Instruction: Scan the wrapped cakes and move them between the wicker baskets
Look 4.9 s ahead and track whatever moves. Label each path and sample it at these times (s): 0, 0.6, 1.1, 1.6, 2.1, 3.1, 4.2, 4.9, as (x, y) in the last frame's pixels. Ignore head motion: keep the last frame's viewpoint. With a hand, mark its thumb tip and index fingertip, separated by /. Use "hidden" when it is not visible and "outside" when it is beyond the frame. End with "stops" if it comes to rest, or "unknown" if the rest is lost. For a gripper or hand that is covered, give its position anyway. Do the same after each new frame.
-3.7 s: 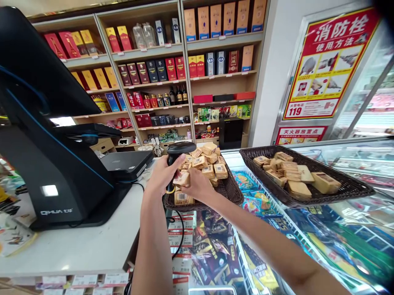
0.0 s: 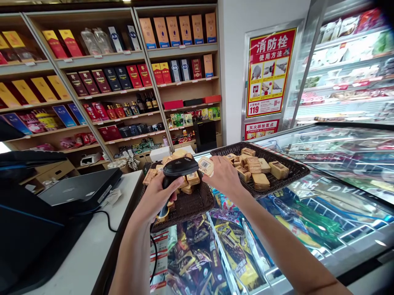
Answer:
black handheld barcode scanner: (179, 170) (168, 168) (146, 170) (154, 170) (175, 168) (164, 168) (144, 171) (167, 170)
wrapped square cake: (206, 166) (267, 150) (266, 163) stops
wrapped square cake: (193, 178) (193, 178) (193, 178) (196, 173) (205, 161) (237, 161) hidden hidden
wrapped square cake: hidden hidden hidden hidden hidden hidden (167, 188) (203, 161)
left hand: (186, 178)/(180, 180) (175, 174)/(166, 182) (154, 173)/(147, 181) (161, 175)/(155, 183) (183, 174)/(176, 177) (171, 174)/(162, 182) (153, 174)/(144, 184) (174, 178)/(169, 182)
right hand: (207, 174)/(210, 163) (262, 153)/(271, 147) (199, 178)/(204, 170) (198, 180)/(202, 167) (210, 170)/(210, 156) (236, 161)/(236, 159) (171, 197)/(174, 182) (204, 170)/(210, 162)

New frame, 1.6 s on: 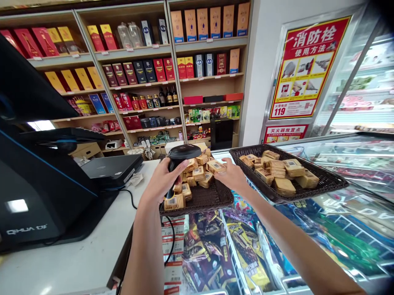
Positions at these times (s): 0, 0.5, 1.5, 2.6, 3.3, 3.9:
black handheld barcode scanner: (183, 156) (202, 156) (191, 156) (174, 155) (197, 157) (199, 158)
wrapped square cake: (215, 166) (228, 155) (260, 160) hidden hidden hidden
wrapped square cake: hidden hidden hidden (188, 176) (229, 154) (238, 150)
left hand: (191, 161)/(181, 168) (211, 163)/(201, 166) (199, 162)/(187, 169) (182, 159)/(171, 168) (205, 164)/(196, 169) (207, 166)/(197, 173)
right hand: (216, 173)/(222, 161) (232, 165)/(233, 151) (258, 160)/(259, 158) (190, 185)/(194, 171) (228, 163)/(236, 156) (236, 159)/(244, 151)

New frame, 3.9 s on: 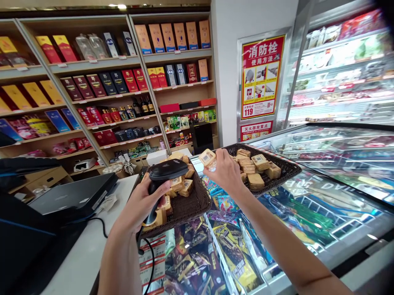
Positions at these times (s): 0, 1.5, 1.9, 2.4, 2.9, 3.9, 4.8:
black handheld barcode scanner: (166, 174) (141, 176) (155, 173) (164, 173) (167, 173) (142, 177) (153, 170)
wrapped square cake: (207, 157) (271, 177) stops
wrapped square cake: (154, 220) (158, 213) (190, 172) (196, 169) (198, 167) (241, 154) (241, 154)
wrapped square cake: hidden hidden (164, 207) (164, 207) (164, 207) (160, 212) (201, 165)
left hand: (174, 182)/(167, 189) (150, 181)/(143, 190) (161, 179)/(154, 187) (171, 180)/(164, 187) (175, 182)/(168, 188) (151, 181)/(142, 190) (162, 175)/(153, 186)
right hand: (209, 166)/(214, 157) (159, 214)/(164, 208) (190, 178)/(193, 167) (193, 181)/(197, 165) (198, 176)/(201, 164) (168, 203)/(174, 196) (204, 172)/(206, 161)

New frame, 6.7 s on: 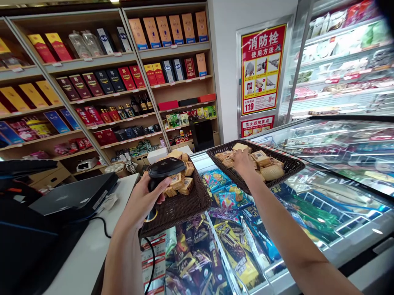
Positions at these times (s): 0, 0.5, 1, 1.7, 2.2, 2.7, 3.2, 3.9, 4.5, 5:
black handheld barcode scanner: (164, 171) (134, 174) (131, 176) (160, 176) (168, 179) (164, 175) (153, 174) (139, 177) (153, 172) (163, 173)
wrapped square cake: hidden (163, 164) (168, 162) (190, 171) (198, 166) (243, 145) (232, 149) hidden hidden hidden
wrapped square cake: hidden hidden hidden hidden hidden hidden hidden (162, 180) (199, 165) (194, 168)
left hand: (172, 179)/(165, 185) (143, 178)/(136, 188) (141, 180)/(136, 189) (163, 185)/(160, 191) (173, 189)/(167, 196) (172, 185)/(164, 193) (161, 181)/(153, 189) (147, 181)/(141, 190) (157, 180)/(152, 191) (172, 181)/(164, 191)
right hand: (238, 157)/(239, 154) (180, 178)/(180, 172) (174, 162)/(181, 151) (205, 180)/(198, 157) (210, 176)/(204, 152) (235, 153)/(245, 143) (229, 154)/(230, 148) (173, 180)/(167, 171) (201, 169)/(202, 157) (200, 176)/(201, 163)

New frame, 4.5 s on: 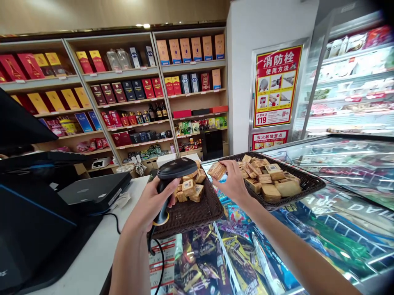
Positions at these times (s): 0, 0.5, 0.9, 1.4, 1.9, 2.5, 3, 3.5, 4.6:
black handheld barcode scanner: (175, 172) (185, 174) (186, 174) (183, 172) (166, 175) (166, 176) (175, 173) (182, 173) (169, 172)
wrapped square cake: (217, 170) (213, 173) (216, 170) (298, 165) (295, 174) stops
wrapped square cake: hidden hidden hidden hidden hidden (190, 187) (213, 170) (213, 168) hidden
left hand: (179, 180)/(172, 190) (194, 182)/(184, 191) (194, 182)/(184, 190) (190, 179)/(181, 186) (175, 181)/(165, 188) (175, 180)/(166, 189) (183, 179)/(175, 187) (190, 179)/(182, 187) (177, 179)/(169, 186)
right hand: (216, 176)/(218, 164) (214, 182)/(217, 169) (217, 178)/(217, 163) (292, 163)/(306, 161) (240, 168)/(242, 165) (188, 196)/(187, 186) (218, 180)/(216, 169) (220, 179)/(217, 169) (212, 173)/(214, 169)

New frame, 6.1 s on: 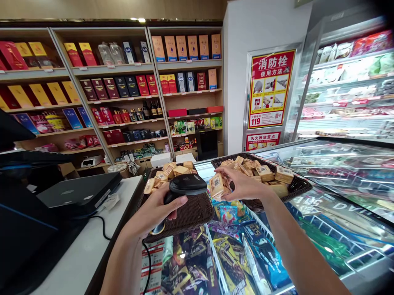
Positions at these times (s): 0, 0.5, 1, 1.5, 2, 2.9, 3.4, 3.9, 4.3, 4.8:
black handheld barcode scanner: (185, 187) (186, 188) (183, 184) (155, 180) (131, 183) (169, 184) (180, 181) (167, 179) (151, 179) (152, 179)
wrapped square cake: (217, 186) (218, 189) (238, 176) (248, 167) (247, 191) hidden hidden hidden hidden hidden
wrapped square cake: hidden hidden hidden hidden (152, 196) (206, 181) (214, 180) (252, 165) (250, 184) (250, 184)
left hand: (189, 197)/(185, 199) (191, 199)/(187, 198) (187, 195)/(178, 200) (160, 189)/(152, 195) (140, 187)/(131, 198) (171, 193)/(167, 197) (184, 190)/(175, 199) (175, 190)/(167, 192) (157, 184)/(150, 193) (158, 185)/(151, 192)
right hand: (224, 198)/(214, 173) (227, 202)/(214, 177) (236, 184)/(233, 170) (242, 168)/(251, 165) (163, 204)/(169, 188) (213, 192)/(205, 170) (215, 192)/(206, 167) (253, 170)/(254, 161) (192, 192)/(190, 184) (179, 206)/(177, 194)

